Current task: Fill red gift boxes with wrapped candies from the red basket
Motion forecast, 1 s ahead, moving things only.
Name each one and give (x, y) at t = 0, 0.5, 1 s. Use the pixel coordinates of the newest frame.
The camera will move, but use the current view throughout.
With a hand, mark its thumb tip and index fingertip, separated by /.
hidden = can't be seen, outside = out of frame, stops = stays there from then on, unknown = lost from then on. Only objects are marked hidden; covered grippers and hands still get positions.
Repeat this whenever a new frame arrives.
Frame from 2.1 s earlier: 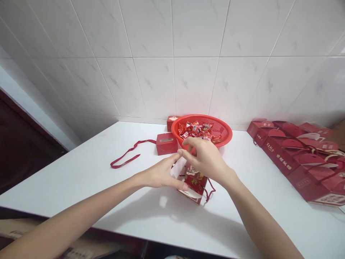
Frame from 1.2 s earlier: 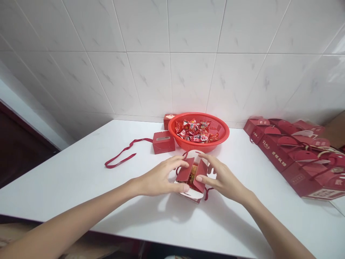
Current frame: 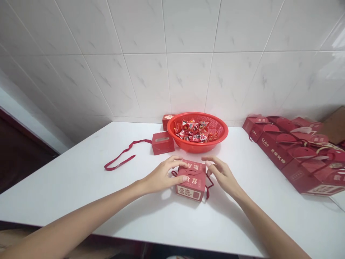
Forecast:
left hand: (187, 177)/(189, 168) (188, 179)/(187, 169) (181, 161)/(182, 151)
right hand: (205, 161)/(200, 163) (211, 171)/(210, 175) (193, 171)/(190, 168)

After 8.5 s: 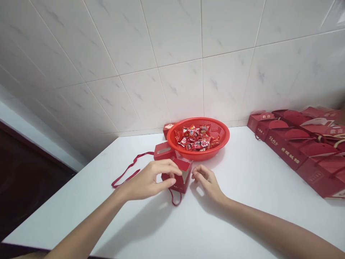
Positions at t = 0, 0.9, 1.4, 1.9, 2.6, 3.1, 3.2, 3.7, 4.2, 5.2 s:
dark red gift box with round gold emblem: (178, 175) (183, 183) (194, 187) (205, 182) stops
left hand: (175, 179)/(182, 179) (171, 184)/(183, 157) (183, 195)/(189, 162) (196, 189)/(196, 159) (212, 137)/(211, 136) (202, 136)/(205, 134) (203, 132)/(207, 130) (219, 148)/(216, 146) (224, 122)/(220, 131) (219, 142)/(214, 140)
right hand: (193, 172)/(194, 177) (188, 181)/(179, 183) (198, 181)/(199, 176) (218, 164)/(215, 164) (231, 157)/(228, 160) (229, 160)/(227, 164) (229, 160)/(227, 164) (228, 161)/(226, 165) (233, 156)/(230, 159) (234, 157)/(237, 164)

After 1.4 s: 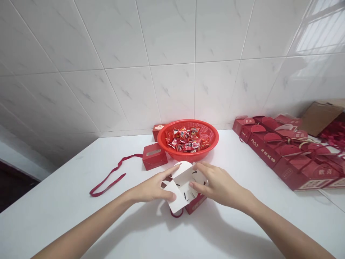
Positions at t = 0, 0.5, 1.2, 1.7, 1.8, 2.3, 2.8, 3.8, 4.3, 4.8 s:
dark red gift box with round gold emblem: (187, 189) (197, 184) stops
red candy packet with black and white print: hidden hidden hidden hidden hidden hidden hidden hidden (204, 139) (184, 162)
left hand: (176, 199)/(181, 164) (189, 192)/(189, 161) (203, 139)/(201, 139) (193, 138)/(196, 136) (194, 134)/(197, 132) (209, 150)/(206, 148) (215, 125)/(211, 133) (209, 144)/(205, 142) (216, 133)/(203, 131) (206, 163)/(194, 152)
right hand: (192, 183)/(192, 178) (210, 165)/(207, 165) (222, 158)/(219, 161) (220, 161)/(218, 165) (220, 161)/(218, 165) (219, 162)/(217, 166) (224, 157)/(220, 160) (225, 157)/(227, 165) (229, 155)/(222, 157) (233, 158)/(225, 157)

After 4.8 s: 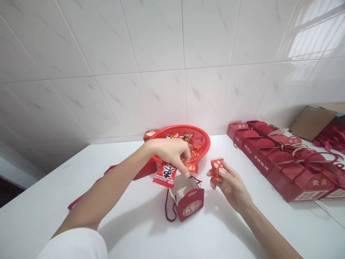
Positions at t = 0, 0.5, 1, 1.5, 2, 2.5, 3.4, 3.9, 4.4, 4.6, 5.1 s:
dark red gift box with round gold emblem: (187, 198) (187, 198) (187, 199) (188, 199) (188, 199) (190, 199) (191, 200) (188, 194) (185, 196) (187, 198) (189, 205)
red and gold wrapped candy: (217, 170) (213, 173) (201, 170) hidden hidden hidden hidden hidden hidden hidden hidden
red candy packet with black and white print: (165, 174) (179, 178) (181, 195) (181, 195) hidden hidden hidden hidden hidden hidden hidden
left hand: (189, 176)/(177, 163) (190, 162)/(179, 167) (173, 189)/(177, 187) (169, 189)/(174, 181) (181, 204)/(182, 179) (181, 196)/(180, 175) (181, 198)/(184, 189) (179, 188)/(181, 181) (173, 183)/(178, 171) (171, 191)/(183, 167) (178, 233)/(190, 180)
right hand: (219, 169)/(212, 167) (213, 172)/(208, 170) (202, 174)/(197, 164) (189, 182)/(186, 176) (192, 200)/(190, 191) (195, 190)/(193, 181) (195, 184)/(197, 192) (203, 186)/(203, 191) (194, 191)/(193, 192) (193, 180)/(193, 180) (189, 182)/(192, 190)

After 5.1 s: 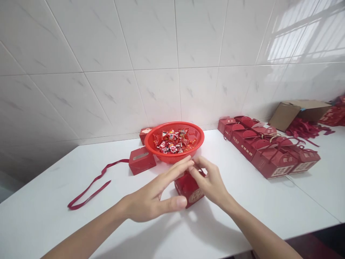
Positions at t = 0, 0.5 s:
dark red gift box with round gold emblem: (190, 187) (236, 175)
left hand: (187, 199)/(192, 162) (177, 173)/(182, 171)
right hand: (190, 165)/(193, 172) (254, 159)/(256, 160)

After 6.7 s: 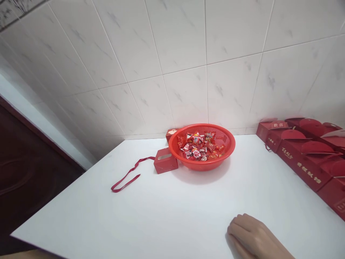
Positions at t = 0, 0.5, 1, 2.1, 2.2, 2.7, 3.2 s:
dark red gift box with round gold emblem: hidden hidden (120, 168) (123, 197) stops
pinkish red gift box with gold cords: hidden hidden (143, 162) (142, 163) (146, 172) (217, 205) (224, 194)
right hand: (231, 233)/(240, 251) (229, 232)/(238, 249) (232, 226)/(242, 246) (227, 213)/(223, 209) (225, 207)/(219, 193) (201, 207)/(207, 178) (234, 173)/(235, 181)

